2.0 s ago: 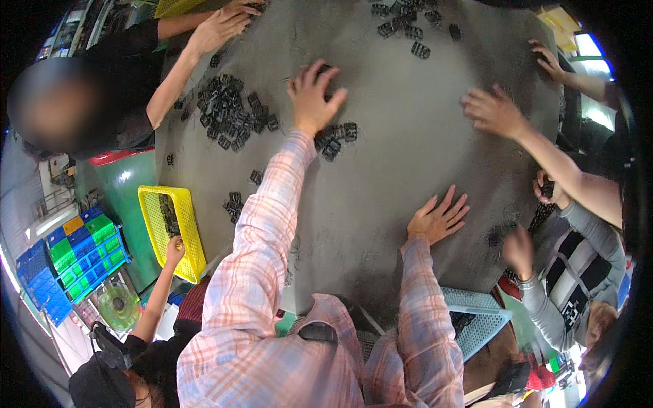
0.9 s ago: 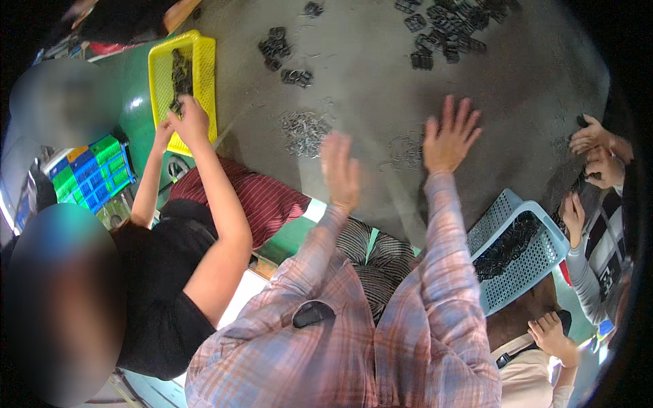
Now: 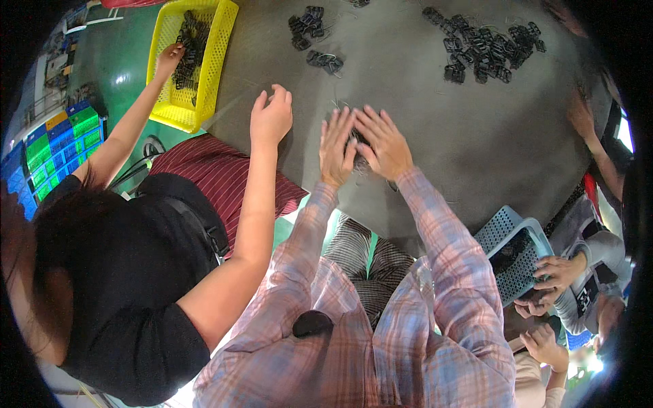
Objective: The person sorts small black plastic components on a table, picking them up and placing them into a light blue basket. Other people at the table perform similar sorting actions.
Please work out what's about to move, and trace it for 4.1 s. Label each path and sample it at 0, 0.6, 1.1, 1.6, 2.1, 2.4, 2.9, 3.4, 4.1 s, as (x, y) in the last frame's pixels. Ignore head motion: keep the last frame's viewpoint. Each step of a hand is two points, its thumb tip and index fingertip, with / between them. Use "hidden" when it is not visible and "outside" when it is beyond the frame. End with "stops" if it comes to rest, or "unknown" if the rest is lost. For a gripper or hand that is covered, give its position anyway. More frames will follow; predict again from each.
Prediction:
pile of metal hooks: (356, 148) (355, 153) (361, 155) (374, 137) stops
bunch of black plastic components: (485, 49) (485, 49) (485, 49) (485, 49) (467, 48) (492, 104) (491, 112) (448, 169) (446, 198)
left hand: (355, 140)/(354, 115) (341, 139)/(342, 117) (346, 140)/(335, 118) (407, 120)/(402, 89) (483, 27)/(481, 4) (471, 127)/(490, 113) (447, 108)/(453, 90) (418, 157)/(423, 144) (420, 156)/(416, 142)
right hand: (358, 147)/(358, 116) (349, 165)/(361, 136) (380, 155)/(408, 130) (487, 136)/(509, 133) (479, 134)/(504, 129) (480, 137)/(500, 129) (514, 75)/(526, 63) (455, 163)/(456, 152) (428, 160)/(436, 154)

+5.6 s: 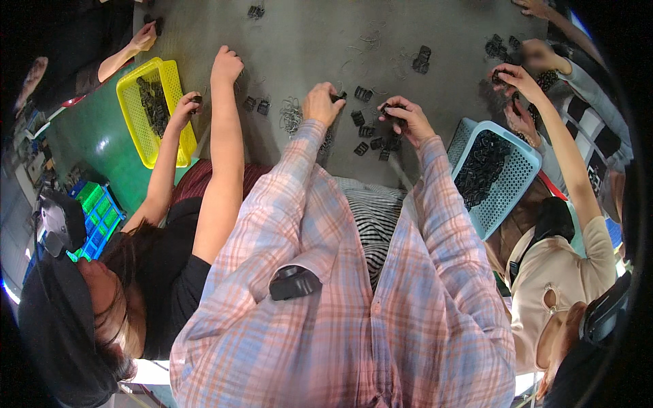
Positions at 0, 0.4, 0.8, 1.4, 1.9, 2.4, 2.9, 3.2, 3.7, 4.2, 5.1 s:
bunch of black plastic components: (373, 135) (373, 135) (373, 135) (373, 135) (373, 135) (375, 147) (398, 141) (398, 141) (390, 144) hidden hidden
left hand: (342, 98)/(332, 96) (334, 96)/(326, 99) (348, 114)/(344, 107) (346, 117)/(341, 114) (358, 133)/(356, 123) (355, 134)/(354, 132) (390, 116)/(387, 108) (419, 135)/(410, 125) (386, 155)/(379, 137) (376, 145)/(377, 136) (375, 125)/(374, 133)
right hand: (389, 107)/(387, 107) (362, 102)/(372, 90) (375, 101)/(380, 105) (406, 137)/(409, 137) (385, 127)/(391, 132) (394, 136)/(404, 133) (423, 145)/(424, 147) (472, 184)/(473, 187) (406, 157)/(415, 146) (397, 145)/(404, 135) (414, 133)/(423, 129)

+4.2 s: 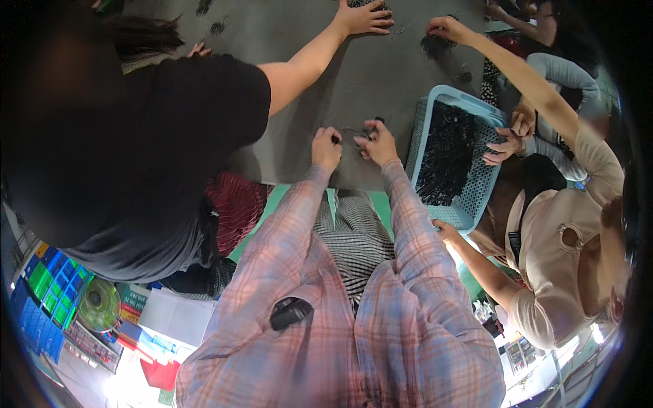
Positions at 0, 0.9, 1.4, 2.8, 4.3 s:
black plastic component: (379, 123) (386, 134) (386, 130) (359, 128) (376, 133)
left hand: (338, 145)/(338, 136) (331, 119)/(332, 128) (337, 117)/(342, 122) (347, 123)/(349, 124) (365, 107)/(369, 109)
right hand: (358, 141)/(365, 132) (375, 129)/(384, 126) (380, 130)/(381, 119) (365, 126)/(361, 128) (373, 135)/(380, 138)

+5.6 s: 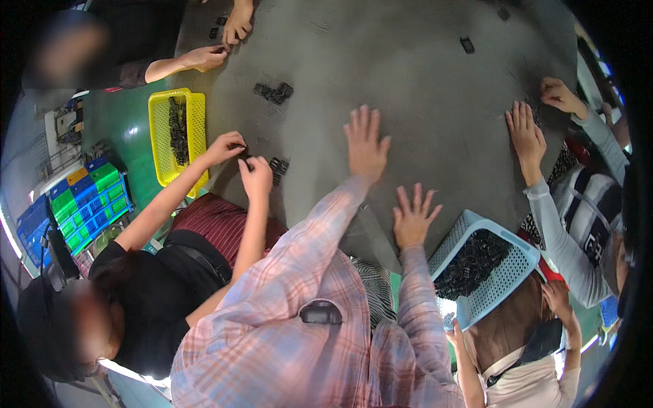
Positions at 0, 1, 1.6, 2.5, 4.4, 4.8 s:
black plastic component: hidden (426, 162) (420, 175) hidden hidden hidden
pair of black plastic components: hidden (374, 100) (390, 95) (380, 219) hidden hidden
black plastic component: (466, 45) (466, 45) (466, 45) (444, 60) hidden hidden
left hand: (389, 139)/(378, 112) (342, 126)/(348, 117) (390, 101)/(385, 82) (391, 206)/(395, 204) (275, 151)/(262, 150) (284, 79)/(259, 75)
right hand: (399, 206)/(407, 186) (443, 150)/(460, 138) (413, 177)/(423, 169) (432, 61)/(450, 62) (415, 159)/(440, 151) (416, 148)/(440, 130)

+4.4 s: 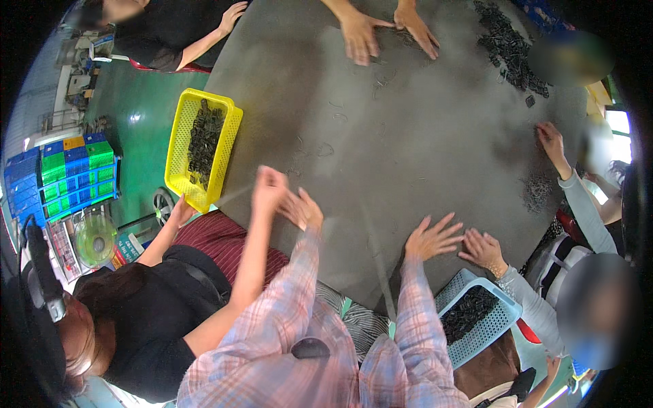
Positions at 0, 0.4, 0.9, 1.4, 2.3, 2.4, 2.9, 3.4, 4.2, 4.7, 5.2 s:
small pile of metal hooks: hidden (426, 61) (426, 61) (426, 61) (426, 61) (426, 61) (543, 168) (543, 172) (543, 172) (543, 172) hidden
left hand: (301, 182)/(287, 177) (334, 117)/(311, 104) (388, 187)/(357, 157) (418, 84)/(393, 57) (409, 149)/(395, 101) (417, 164)/(413, 110) (522, 207)/(542, 175) (485, 191)/(487, 149) (341, 142)/(333, 121) (332, 143)/(322, 123) (332, 144)/(322, 123)
right hand: (430, 220)/(455, 217) (436, 211)/(460, 199) (416, 203)/(449, 192) (446, 207)/(470, 198) (447, 202)/(466, 195) (445, 203)/(465, 195) (438, 206)/(460, 200) (439, 202)/(459, 197) (443, 200)/(463, 191) (445, 200)/(465, 190) unknown

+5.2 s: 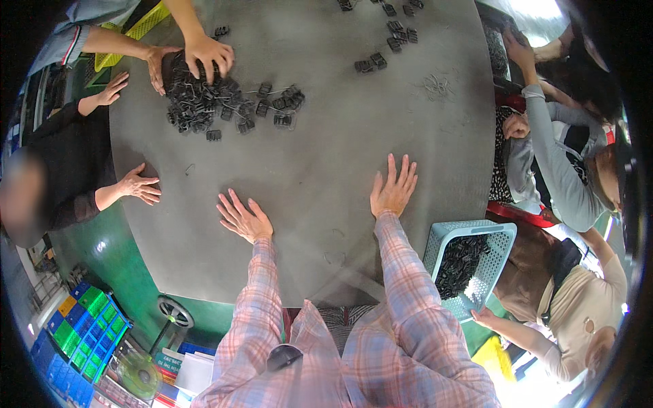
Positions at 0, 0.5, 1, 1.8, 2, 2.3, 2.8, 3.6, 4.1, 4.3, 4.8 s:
heap of black plastic components: (393, 31) (393, 31) (393, 31) (336, 6) (330, 89) (314, 117) (303, 196) (362, 224) (339, 239) stops
black plastic component: hidden hidden hidden hidden hidden hidden hidden (319, 224) (311, 252) (302, 265) (305, 248)
black plastic component: hidden hidden hidden hidden hidden hidden hidden (408, 195) (416, 211) (409, 215) (403, 218)
left hand: (250, 200)/(229, 190) (258, 181)/(234, 176) (255, 187)/(233, 181) (254, 195)/(231, 188) (254, 192)/(231, 186) (258, 189)/(235, 183) (261, 211)/(243, 199) (337, 233)/(331, 223) (313, 241)/(305, 224) (312, 260)/(301, 248) (312, 257)/(301, 242)

